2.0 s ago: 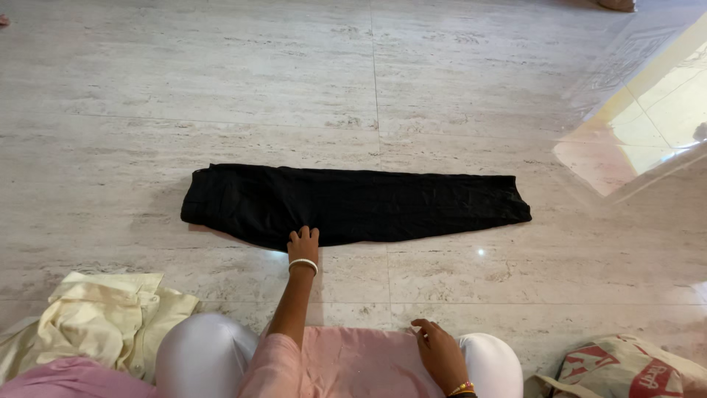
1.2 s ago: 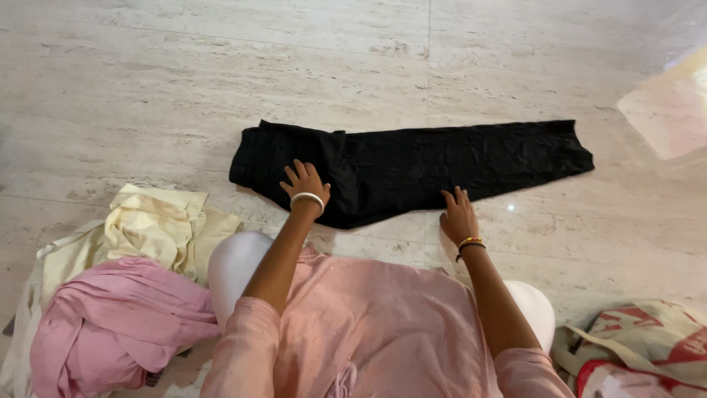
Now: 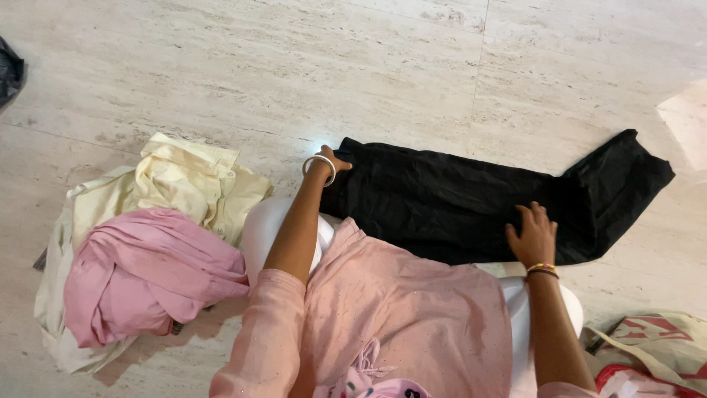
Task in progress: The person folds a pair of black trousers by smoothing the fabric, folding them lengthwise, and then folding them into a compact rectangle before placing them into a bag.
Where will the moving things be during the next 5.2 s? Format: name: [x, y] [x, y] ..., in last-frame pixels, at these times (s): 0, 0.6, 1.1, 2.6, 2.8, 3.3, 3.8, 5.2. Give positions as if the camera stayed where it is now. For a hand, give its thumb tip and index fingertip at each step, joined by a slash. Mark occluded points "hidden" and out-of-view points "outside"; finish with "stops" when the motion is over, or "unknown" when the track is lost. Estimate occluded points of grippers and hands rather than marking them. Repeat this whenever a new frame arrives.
black trousers: [481, 210] [481, 200] [487, 200] [477, 184] [468, 185] [468, 178] [468, 180] [458, 182]
left hand: [347, 166]/[324, 155] [354, 129]/[349, 124] [365, 149]/[352, 126] [340, 147]/[321, 143] [335, 131]/[319, 131] [333, 132]/[317, 140] [330, 129]/[311, 139] [354, 177]/[319, 132]
right hand: [509, 225]/[520, 205] [429, 207]/[441, 191] [434, 207]/[446, 193] [474, 146]/[476, 142] [477, 151]/[478, 147] [399, 152]/[407, 131] [394, 167]/[410, 145] [372, 173]/[386, 149]

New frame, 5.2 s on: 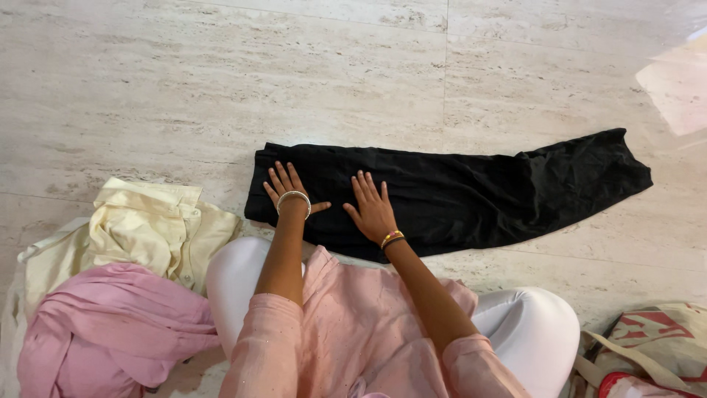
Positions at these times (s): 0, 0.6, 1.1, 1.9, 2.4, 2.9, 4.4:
black trousers: [440, 203] [423, 207] [396, 205] stops
left hand: [329, 206]/[285, 162] [318, 203]/[277, 158] [292, 197]/[245, 163] [357, 202]/[322, 153] [337, 154]/[327, 145] [323, 150]/[319, 150] [381, 194]/[361, 156]
right hand: [348, 203]/[359, 175] [470, 209]/[488, 187] [535, 199]/[558, 183] [410, 204]/[422, 177] [488, 181]/[485, 172] [492, 173]/[497, 169] [489, 189]/[508, 168]

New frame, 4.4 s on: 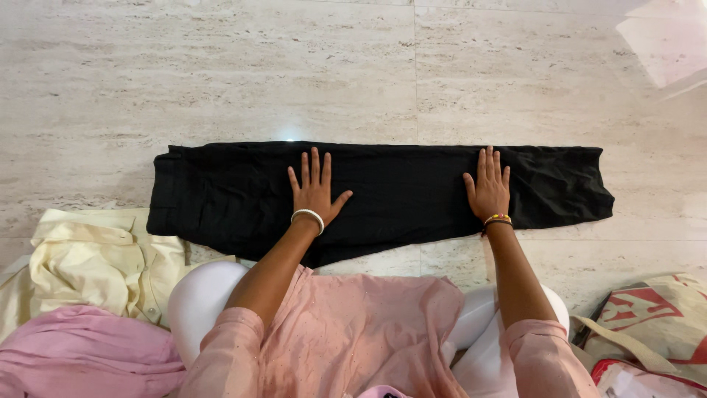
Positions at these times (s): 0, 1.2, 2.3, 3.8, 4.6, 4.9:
black trousers: [373, 199] [345, 192] [353, 200] stops
left hand: [352, 192]/[326, 153] [378, 216]/[365, 175] [379, 216]/[367, 173] [301, 172]/[259, 156] stops
right hand: [466, 174]/[484, 149] [552, 165]/[552, 157] [402, 201]/[412, 168] [363, 192]/[379, 160] [466, 184]/[489, 163] [320, 202]/[332, 170]

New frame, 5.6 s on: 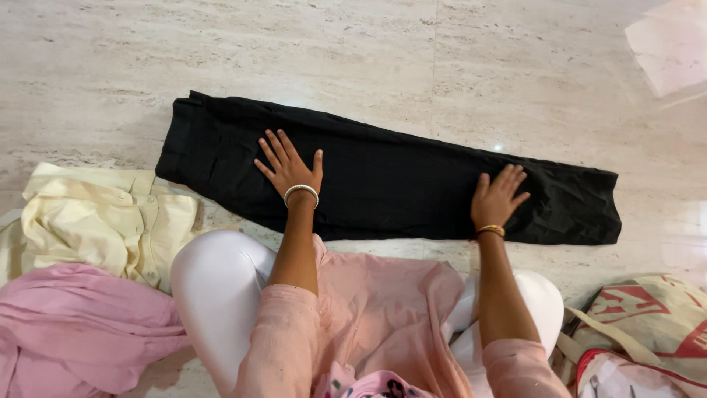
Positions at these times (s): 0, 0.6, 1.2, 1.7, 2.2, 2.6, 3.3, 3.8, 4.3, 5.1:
left hand: [320, 150]/[278, 130] [318, 151]/[278, 131] [309, 151]/[277, 129] [318, 150]/[281, 131] [315, 152]/[280, 132] [319, 153]/[284, 133] [319, 153]/[284, 133] [320, 150]/[286, 132] [321, 157]/[288, 138] [460, 208]/[455, 172]
right hand: [480, 173]/[507, 158] [419, 176]/[435, 149] [313, 183]/[310, 154] [485, 178]/[510, 162] [306, 177]/[308, 145] [464, 176]/[485, 154] [339, 179]/[349, 149] [471, 176]/[494, 158] [337, 182]/[348, 154] [465, 189]/[486, 168]

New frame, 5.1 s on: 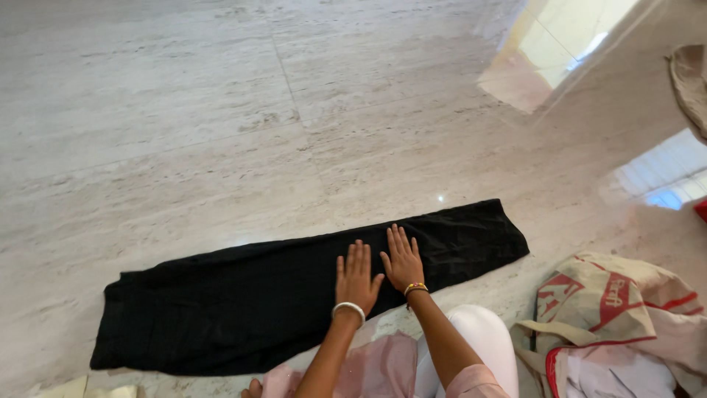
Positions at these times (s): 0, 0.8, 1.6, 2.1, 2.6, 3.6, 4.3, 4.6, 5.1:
left hand: [382, 273]/[364, 244] [296, 276]/[281, 252] [323, 272]/[311, 250] [300, 271]/[268, 255] [292, 273]/[262, 255] [281, 283]/[259, 263] [275, 282]/[252, 260] [282, 275]/[258, 257] [291, 273]/[269, 253]
right hand: [382, 253]/[390, 228] [384, 253]/[392, 228] [322, 274]/[322, 249] [407, 244]/[415, 222] [468, 233]/[484, 218] [421, 240]/[436, 218] [370, 258]/[374, 230] [390, 241]/[401, 216] [337, 270]/[335, 242]

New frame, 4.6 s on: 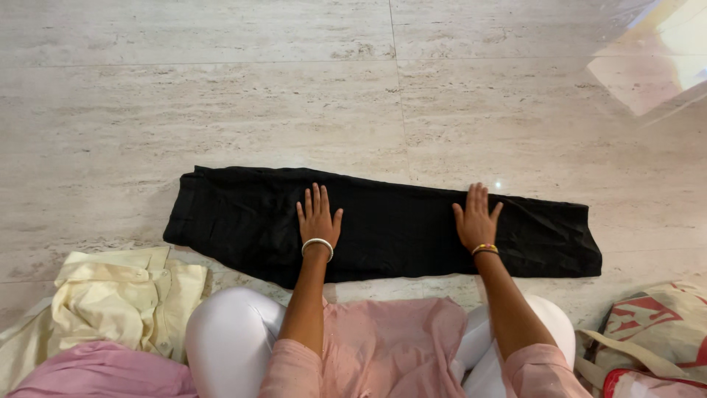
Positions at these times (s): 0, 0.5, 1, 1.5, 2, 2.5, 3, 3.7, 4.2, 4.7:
left hand: [342, 208]/[324, 185] [351, 208]/[334, 184] [322, 203]/[304, 180] [355, 210]/[341, 179] [363, 218]/[347, 188] [367, 216]/[353, 186] stops
right hand: [455, 204]/[474, 182] [395, 218]/[401, 190] [491, 217]/[512, 197] [473, 220]/[491, 197] [483, 226]/[494, 198] [367, 233]/[374, 205] [441, 213]/[451, 188] [501, 211]/[520, 192] [375, 222]/[385, 194] [487, 211]/[498, 189]

